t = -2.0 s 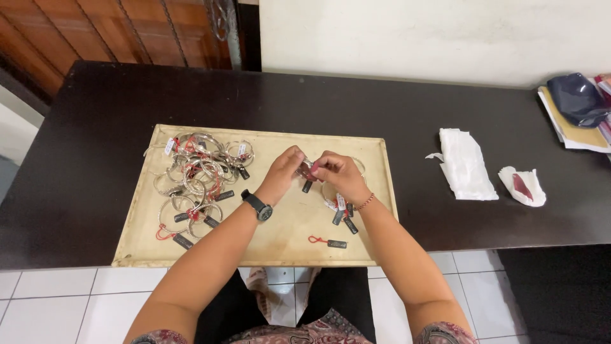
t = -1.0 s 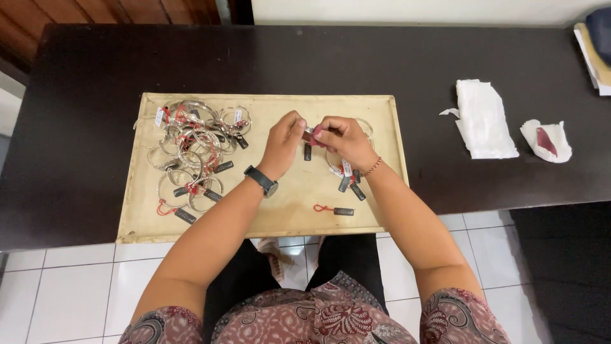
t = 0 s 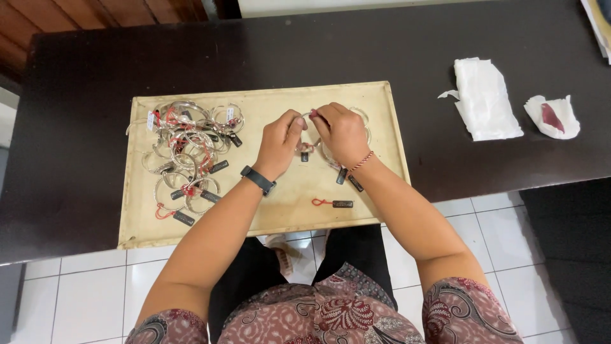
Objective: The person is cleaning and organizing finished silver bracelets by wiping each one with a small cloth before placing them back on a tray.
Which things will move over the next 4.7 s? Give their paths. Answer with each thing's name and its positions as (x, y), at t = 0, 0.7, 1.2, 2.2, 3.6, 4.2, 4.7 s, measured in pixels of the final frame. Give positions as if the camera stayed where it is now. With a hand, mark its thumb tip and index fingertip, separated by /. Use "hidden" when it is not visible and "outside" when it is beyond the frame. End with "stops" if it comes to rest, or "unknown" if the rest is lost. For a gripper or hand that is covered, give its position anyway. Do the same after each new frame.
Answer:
left hand: (300, 117)/(304, 129) (295, 114)/(302, 126) (307, 118)/(302, 111) (294, 110)/(298, 116) (293, 113)/(294, 121) stops
right hand: (315, 117)/(317, 117) (312, 114)/(320, 127) (314, 127)/(312, 124) (307, 129)/(309, 127) (306, 128)/(309, 119) stops

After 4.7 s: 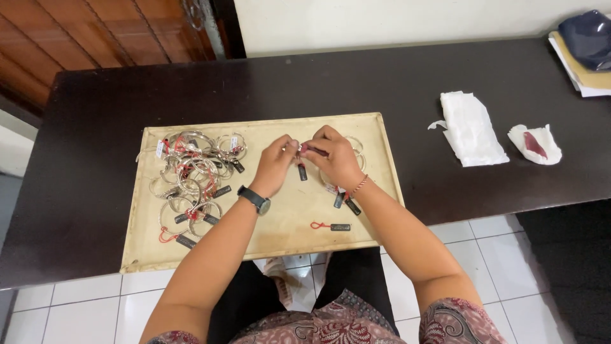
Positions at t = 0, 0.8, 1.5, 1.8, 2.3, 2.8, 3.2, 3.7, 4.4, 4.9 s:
left hand: (296, 140)/(299, 151) (292, 139)/(294, 148) (287, 137)/(292, 151) (293, 138)/(291, 150) (294, 137)/(291, 150) (279, 132)/(286, 148) (282, 131)/(295, 143) (286, 135)/(295, 146) (291, 138)/(298, 149) (290, 135)/(294, 150)

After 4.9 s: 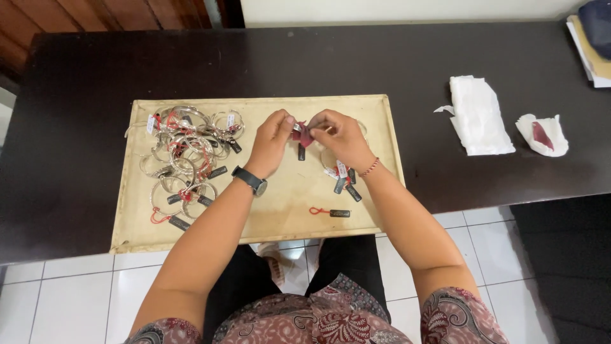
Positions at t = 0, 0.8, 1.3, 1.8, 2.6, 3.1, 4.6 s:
left hand: (292, 115)/(295, 132) (289, 114)/(291, 131) (297, 120)/(299, 133) (288, 116)/(286, 124) (283, 114)/(282, 125) (278, 112)/(277, 124) (286, 119)/(285, 130)
right hand: (311, 132)/(307, 124) (300, 134)/(304, 140) (303, 131)/(307, 143) (300, 131)/(300, 138) (298, 130)/(299, 141) (298, 131)/(300, 140) (296, 137)/(300, 145)

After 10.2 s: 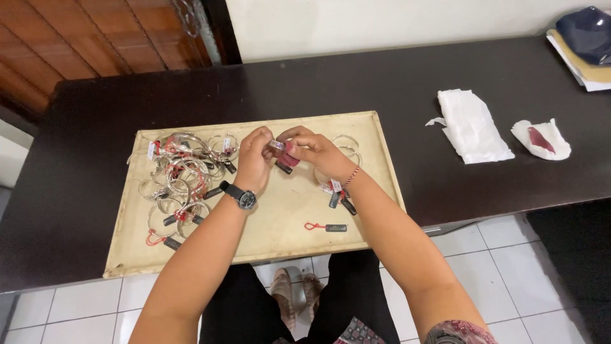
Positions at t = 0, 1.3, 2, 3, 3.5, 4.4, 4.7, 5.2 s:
silver bracelet with black tag: (276, 147) (283, 158) (286, 158) (282, 142) (283, 145) (282, 147) (278, 145) (280, 141)
small maroon polishing cloth: (288, 155) (287, 146) (290, 149) (296, 149) (295, 152) (291, 146) (285, 145) (287, 140)
left hand: (270, 134)/(269, 142) (279, 137)/(280, 151) (281, 133)/(284, 155) (267, 123)/(273, 129) (276, 128)/(283, 129) (278, 132)/(283, 135) (273, 129)/(281, 133) (269, 125)/(277, 133)
right hand: (287, 149)/(292, 159) (286, 149)/(287, 149) (289, 150)/(290, 152) (292, 142)/(293, 146) (290, 145)/(291, 150) (285, 151)/(289, 151) (288, 148)/(285, 145) (286, 144)/(289, 140)

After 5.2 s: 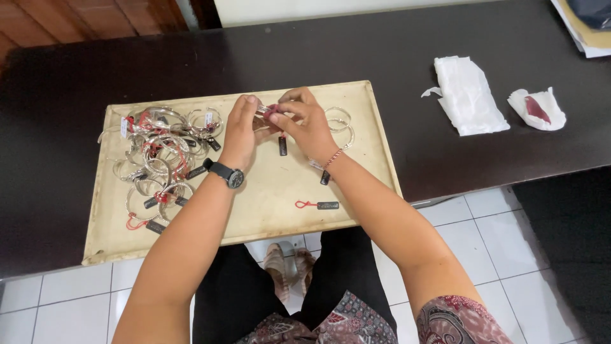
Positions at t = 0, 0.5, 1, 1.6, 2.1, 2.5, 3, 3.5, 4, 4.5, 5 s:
small maroon polishing cloth: (272, 114) (275, 122) (279, 120) (266, 130) (275, 117) (277, 117) (273, 116) (277, 120) stops
right hand: (271, 118)/(274, 113) (274, 122)/(276, 128) (277, 116)/(279, 123) (269, 131)/(272, 136) (272, 125)/(274, 125) (272, 124)/(272, 120) (275, 122)/(276, 123) (274, 122)/(272, 114) (274, 124)/(272, 117) (272, 120)/(272, 116) (272, 121)/(273, 125)

